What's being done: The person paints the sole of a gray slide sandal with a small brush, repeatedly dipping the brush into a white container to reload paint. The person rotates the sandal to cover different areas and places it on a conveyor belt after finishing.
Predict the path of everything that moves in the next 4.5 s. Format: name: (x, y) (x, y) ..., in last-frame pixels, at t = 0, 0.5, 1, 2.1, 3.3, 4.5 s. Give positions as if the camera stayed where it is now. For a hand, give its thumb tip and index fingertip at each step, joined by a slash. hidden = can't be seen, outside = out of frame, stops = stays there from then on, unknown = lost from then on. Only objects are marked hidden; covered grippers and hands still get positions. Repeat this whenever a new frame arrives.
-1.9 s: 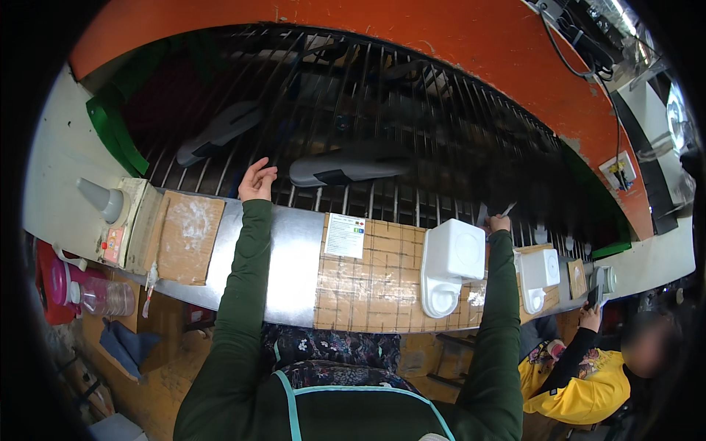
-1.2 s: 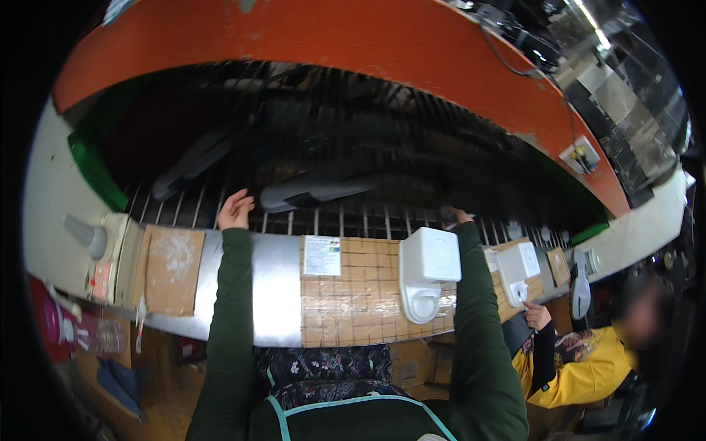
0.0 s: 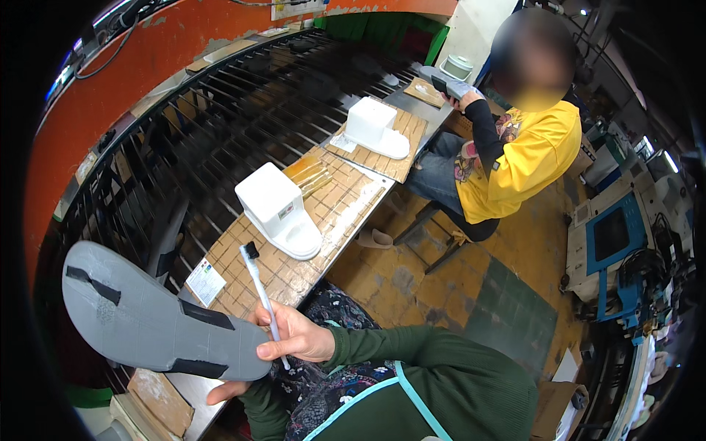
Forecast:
gray sandal with black strap: (163, 325) (148, 366) (165, 371) (192, 355) (240, 284) (241, 292)
small white brush with dark bristles: (264, 300) (307, 277) (339, 256) (326, 227) (257, 270) (248, 228)
left hand: (203, 397)/(193, 346) (169, 423)/(150, 381) (173, 426)/(164, 401) (189, 411)/(177, 369) (246, 330)/(242, 290) (265, 355)/(251, 314)
right hand: (260, 353)/(263, 321) (306, 287)/(293, 298) (345, 257)/(343, 251) (333, 229)/(331, 226) (265, 277)/(253, 262) (256, 227)/(244, 219)

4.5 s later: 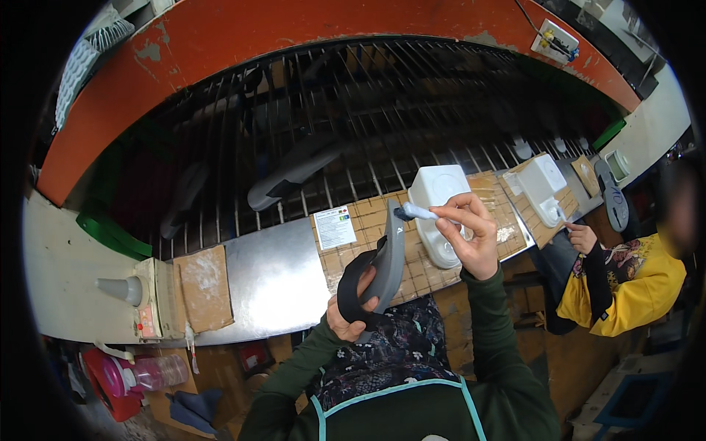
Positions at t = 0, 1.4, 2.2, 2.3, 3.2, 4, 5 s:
gray sandal with black strap: (385, 265) (380, 273) (373, 265) (371, 262) (365, 251) (368, 253) (375, 260)
small white brush with dark bristles: (430, 216) (432, 226) (416, 237) (414, 237) (403, 247) (417, 225) (422, 235)
left hand: (361, 327)/(375, 286) (361, 291)/(371, 259) (348, 277)/(360, 250) (345, 276)/(357, 247) (334, 264)/(348, 231) (343, 274)/(350, 242) (350, 271)/(368, 255)
right hand: (437, 220)/(433, 207) (440, 231)/(437, 217) (425, 241)/(422, 227) (423, 242)/(420, 227) (413, 252)/(411, 238) (427, 231)/(424, 217) (434, 238)/(430, 225)

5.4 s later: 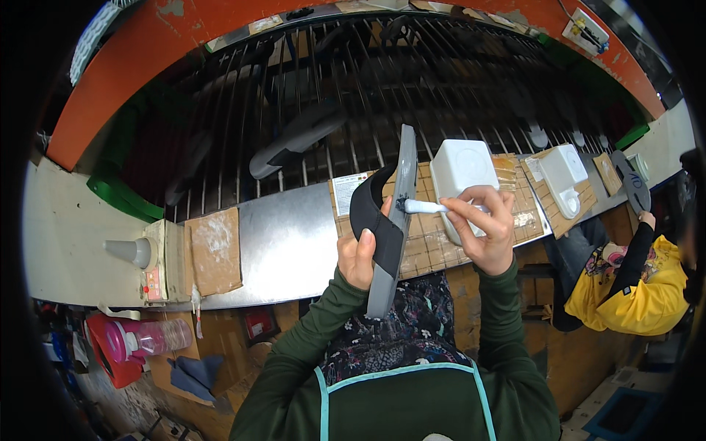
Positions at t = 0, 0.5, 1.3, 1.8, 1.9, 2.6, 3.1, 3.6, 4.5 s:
gray sandal with black strap: (390, 223) (389, 219) (373, 219) (365, 214) (362, 212) (365, 219) (368, 216) (365, 219) (361, 215)
small white brush with dark bristles: (437, 207) (434, 216) (423, 198) (405, 236) (404, 250) (405, 222) (411, 221) (409, 233) (407, 255)
left hand: (364, 229)/(382, 206) (361, 224)/(377, 191) (316, 223)/(362, 201) (314, 217)/(357, 198) (322, 218)/(355, 196) (344, 233)/(354, 193) (346, 232)/(355, 191) (343, 230)/(353, 193) (333, 222)/(348, 184)
right hand: (449, 215)/(446, 201) (447, 221)/(444, 209) (426, 215)/(423, 202) (416, 242)/(411, 232) (413, 258)/(406, 248) (416, 236)/(416, 220) (422, 230)/(419, 215) (421, 241)/(417, 227) (419, 260)/(413, 246)

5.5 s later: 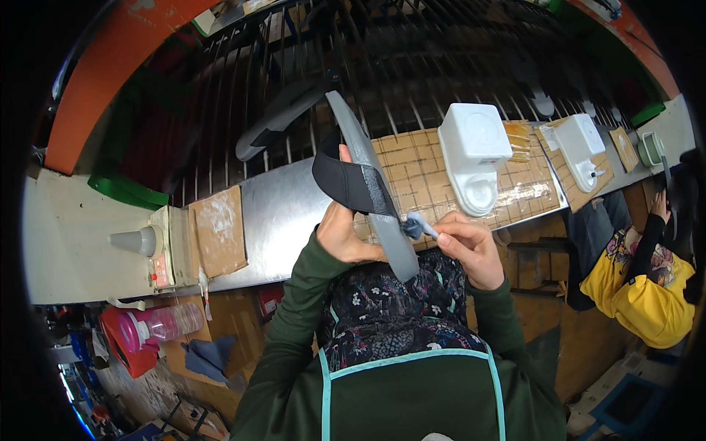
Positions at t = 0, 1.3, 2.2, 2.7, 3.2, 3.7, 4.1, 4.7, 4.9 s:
gray sandal with black strap: (367, 185) (366, 178) (370, 174) (366, 169) (364, 160) (372, 149) (384, 145) (407, 149) (415, 159)
small white brush with dark bristles: (429, 229) (432, 213) (434, 211) (436, 213) (439, 212) (447, 201) (455, 184) (461, 163) (463, 161)
left hand: (392, 248)/(370, 166) (400, 251)/(359, 156) (400, 255)/(364, 150) (397, 251)/(356, 140) (391, 236)/(344, 123) (396, 204)/(345, 108) (408, 179)/(356, 111) (392, 143)/(407, 140) (391, 142)/(419, 151)
right hand: (439, 238)/(427, 229) (445, 225)/(441, 208) (447, 220)/(442, 204) (449, 220)/(444, 205) (451, 219)/(446, 204) (457, 208)/(454, 193) (463, 193)/(461, 175) (472, 175)/(468, 155) (472, 172)/(469, 152)

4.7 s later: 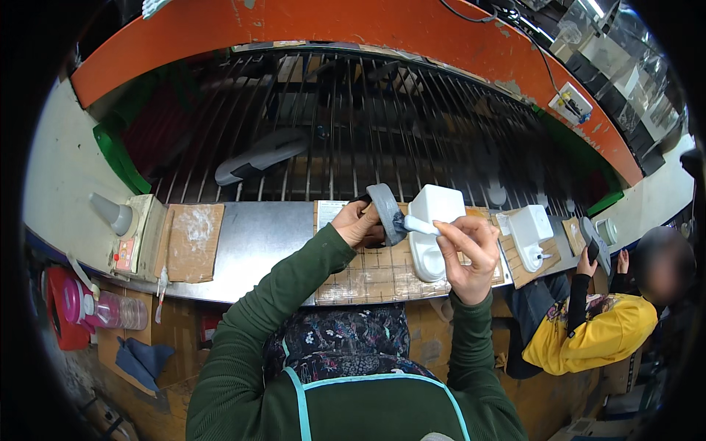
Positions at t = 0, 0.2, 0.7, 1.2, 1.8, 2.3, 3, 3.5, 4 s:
gray sandal with black strap: (385, 213) (390, 222) (405, 266) (405, 282) (401, 290) (400, 290) (406, 303) stops
small white brush with dark bristles: (430, 228) (432, 227) (431, 232) (428, 244) (423, 257) (425, 269) (428, 247) (429, 260) (431, 273)
left hand: (377, 205)/(385, 206) (377, 204)/(393, 218) (374, 218)/(410, 245) (370, 224)/(412, 265) (361, 231)/(408, 271) (360, 230)/(407, 273) (376, 246)/(412, 283) (376, 244)/(412, 283) (372, 238)/(405, 295)
right hand: (436, 239)/(438, 222) (437, 236)/(439, 220) (439, 239)/(437, 223) (438, 247)/(432, 234) (432, 261)/(428, 248) (433, 272)/(429, 258) (441, 252)/(436, 239) (440, 263)/(434, 252) (441, 275)/(436, 265)

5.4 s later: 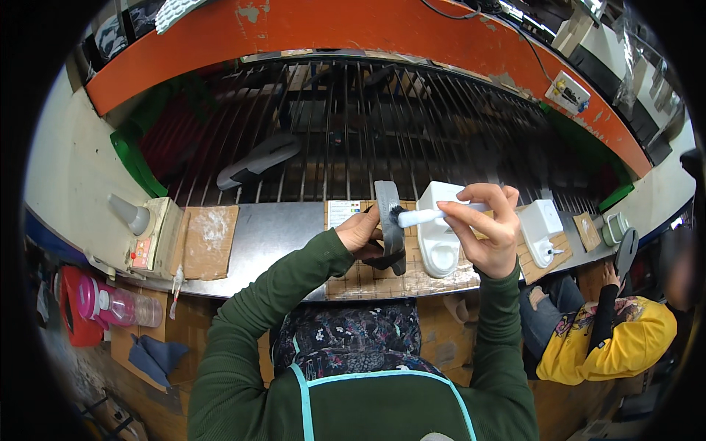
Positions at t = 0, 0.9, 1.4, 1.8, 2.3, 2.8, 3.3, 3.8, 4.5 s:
gray sandal with black strap: (389, 226) (372, 200) (350, 191) (352, 191) (348, 185) (353, 188) (363, 195) stops
small white brush with dark bristles: (432, 214) (449, 228) (409, 233) (404, 233) (403, 234) (405, 229) (409, 234) (412, 247) (413, 242)
left hand: (374, 195)/(395, 219) (382, 232)/(362, 173) (373, 252)/(335, 166) (372, 259)/(345, 170) (372, 256)/(353, 170) (375, 260)/(357, 172) (373, 270)/(363, 173) stops
right hand: (445, 220)/(442, 202) (450, 236)/(449, 221) (418, 240)/(416, 228) (417, 244)/(415, 232) (414, 246)/(414, 233) (414, 242)/(416, 227) (419, 240)/(417, 228) (422, 251)/(419, 239) (424, 247)/(420, 235)

